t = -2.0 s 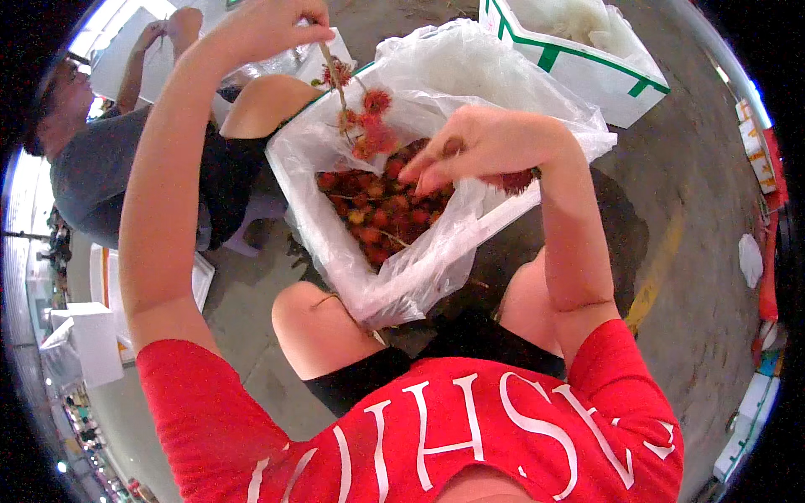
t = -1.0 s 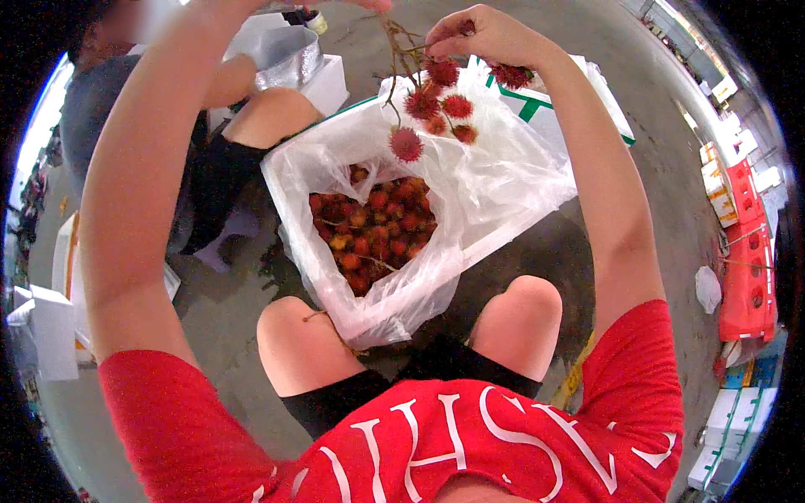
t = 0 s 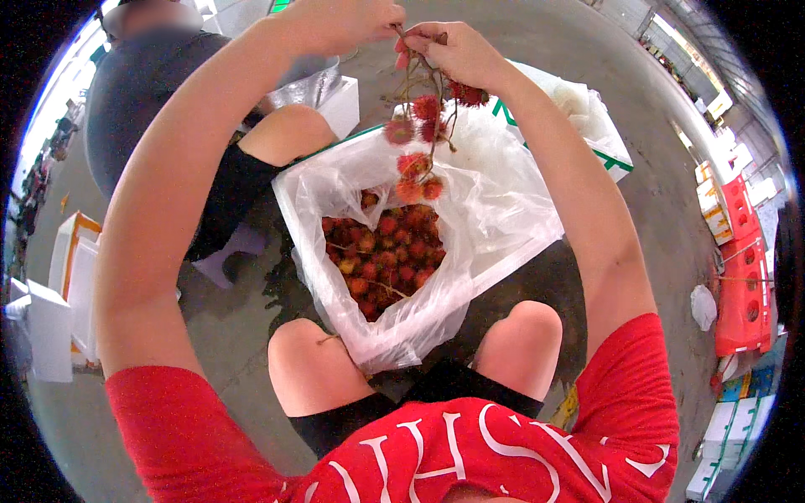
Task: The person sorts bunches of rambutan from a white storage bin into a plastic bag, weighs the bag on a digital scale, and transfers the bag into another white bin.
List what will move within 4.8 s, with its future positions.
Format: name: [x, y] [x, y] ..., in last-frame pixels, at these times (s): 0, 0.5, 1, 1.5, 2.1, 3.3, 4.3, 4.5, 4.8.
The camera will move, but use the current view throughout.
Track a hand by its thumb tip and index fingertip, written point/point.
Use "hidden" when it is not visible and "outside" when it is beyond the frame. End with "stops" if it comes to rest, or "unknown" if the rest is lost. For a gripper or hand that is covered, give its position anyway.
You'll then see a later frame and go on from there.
red rambutan bunch: [425, 136] [435, 129] [417, 124] [455, 132] [449, 151] [517, 237] [429, 17] [403, 1] [340, 10]
broken-off brown twig: [398, 28] [393, 43] [422, 29] [329, 54] [402, 55] [261, 237] hidden hidden hidden
left hand: [383, 30]/[374, 26] [364, 49]/[366, 42] [413, 35]/[402, 38] [362, 70]/[342, 83] [424, 78]/[423, 79] [272, 246]/[269, 244] [348, 259]/[348, 255] [360, 259]/[348, 257] [362, 257]/[348, 257]
right hand: [405, 41]/[402, 51] [404, 51]/[406, 59] [427, 35]/[428, 43] [455, 35]/[448, 51] [453, 36]/[450, 52] [541, 219]/[531, 207] outside outside outside

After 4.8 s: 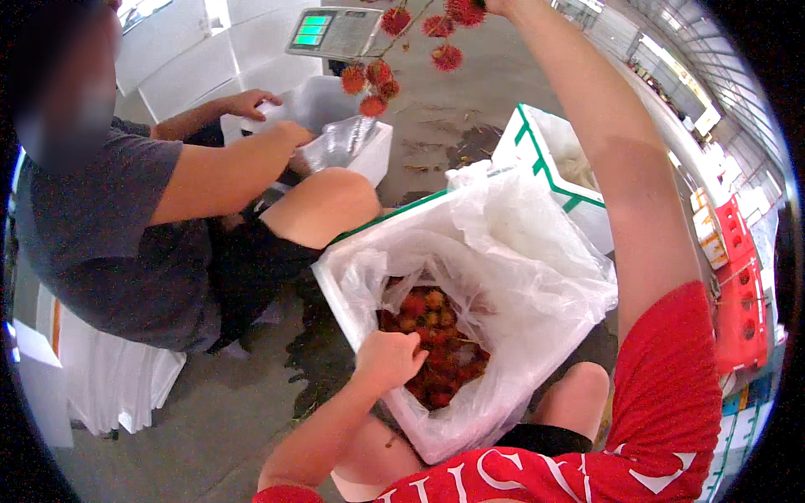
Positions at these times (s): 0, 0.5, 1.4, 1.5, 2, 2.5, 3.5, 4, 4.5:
red rambutan bunch: [409, 48] [335, 60] hidden hidden hidden hidden hidden hidden hidden
orange-red rambutan bunch: hidden hidden hidden hidden [462, 329] [519, 290] [528, 309] [508, 323] [515, 323]
left hand: [425, 353]/[408, 351] [428, 352]/[410, 352] [424, 347]/[408, 350] [426, 345]/[410, 348] [415, 357]/[421, 354] [383, 351]/[372, 341] [457, 292]/[446, 289] [532, 259]/[517, 256] [530, 266]/[510, 258]
right hand: outside [329, 4]/[334, 10] [443, 321]/[446, 316] [443, 341]/[450, 327] [502, 315]/[477, 305] [532, 256]/[514, 245] [532, 276]/[514, 270] [509, 286]/[494, 281] [500, 278]/[490, 280]

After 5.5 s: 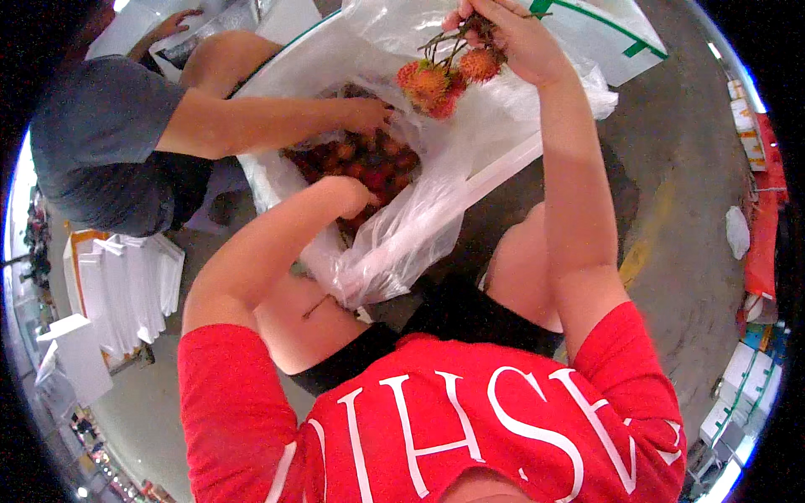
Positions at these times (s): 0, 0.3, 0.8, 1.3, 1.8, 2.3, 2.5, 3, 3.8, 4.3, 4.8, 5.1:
orange-red rambutan bunch: [444, 78] [466, 68] [449, 62] [421, 97] [403, 100] [411, 106] [407, 117] [370, 130] [428, 96] [437, 87] stops
left hand: [357, 208]/[367, 209] [384, 203]/[389, 198] [350, 185]/[356, 179] [344, 59]/[352, 62] [381, 34]/[380, 33] [324, 19]/[340, 1] [297, 31]/[303, 23] [247, 12]/[254, 5] [312, 197]/[317, 180] [380, 204]/[390, 190] [363, 244]/[362, 231] [360, 215]/[355, 205]
right hand: outside/[464, 15] outside/[507, 6] outside/[450, 9] [397, 36]/[386, 63] [369, 67]/[365, 68] [374, 81]/[375, 89] [373, 84]/[376, 90] [349, 102]/[346, 105] [417, 41]/[416, 60] [428, 24]/[430, 52] [428, 16]/[428, 42] [425, 20]/[425, 45]

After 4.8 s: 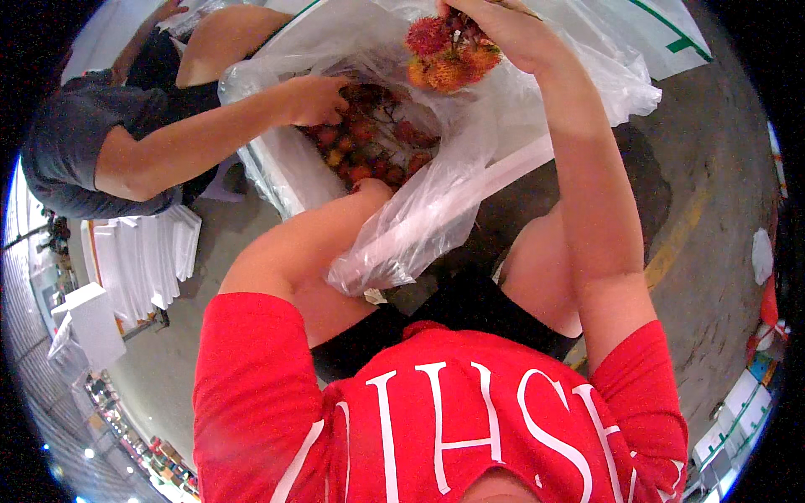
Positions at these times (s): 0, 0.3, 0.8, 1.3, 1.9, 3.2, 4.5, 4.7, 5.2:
orange-red rambutan bunch: [450, 55] [451, 59] [453, 59] [448, 61] [455, 64] [442, 56] [484, 6] [450, 18] [416, 23]
left hand: [376, 222]/[376, 208] [373, 194]/[368, 182] [399, 157]/[395, 158] [354, 164]/[348, 163] [408, 165]/[406, 154] [273, 104]/[263, 102] [334, 40]/[393, 41] [321, 37]/[400, 21] [339, 47]/[392, 46]

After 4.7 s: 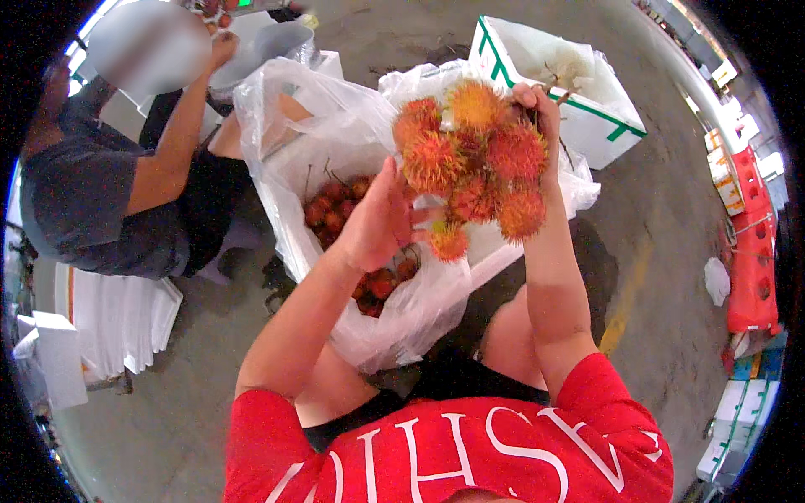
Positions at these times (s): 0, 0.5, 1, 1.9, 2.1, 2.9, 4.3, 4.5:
orange-red rambutan bunch: [473, 161] [443, 158] [468, 153] [558, 142] [588, 146] [593, 159] hidden [558, 183]
translucent plastic bag of rambutans: [358, 233] [358, 233] [358, 233] [379, 241] [382, 237] [374, 258] [379, 262] [391, 262]
left hand: [389, 159]/[433, 155] [381, 165]/[412, 169] [392, 237]/[374, 240] [428, 234]/[447, 214] [400, 202]/[408, 193] [359, 270]/[351, 271] [380, 250]/[382, 213] [392, 242]/[398, 212]
right hand: [546, 90]/[531, 103] [506, 87]/[501, 105] [542, 95]/[537, 113] [649, 105]/[632, 104] [673, 122]/[660, 117] [675, 131]/[663, 113] unknown

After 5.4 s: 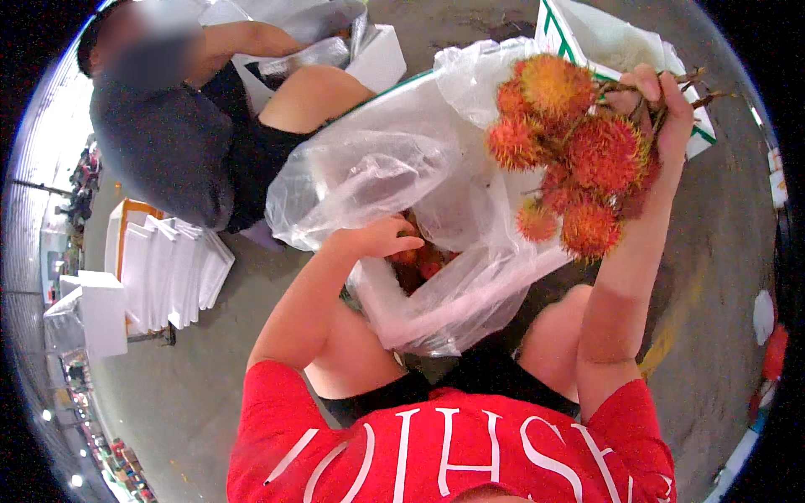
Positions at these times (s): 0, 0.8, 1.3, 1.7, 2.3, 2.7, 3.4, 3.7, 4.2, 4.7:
orange-red rambutan bunch: [572, 148] [475, 195] [396, 234] [432, 235] [430, 229] [435, 231] [392, 160] [361, 20] outside [317, 8]
translucent plastic bag of rambutans: [402, 241] [416, 223] [423, 220] [430, 218] [430, 219] [433, 221] [409, 235] [416, 233] stops
left hand: [418, 248]/[414, 234] [487, 139]/[498, 150] [423, 136]/[430, 131] [437, 148]/[436, 133] [429, 147]/[427, 133] [431, 149]/[429, 135] [386, 199]/[390, 193] [401, 217]/[399, 207] [405, 215]/[398, 212] [401, 214]/[393, 212]
right hand: [661, 76]/[650, 96] [564, 86]/[553, 130] [401, 219]/[405, 226] [425, 238]/[433, 235] [423, 236]/[431, 233] [427, 237]/[434, 235] [385, 52]/[411, 84] outside outside outside

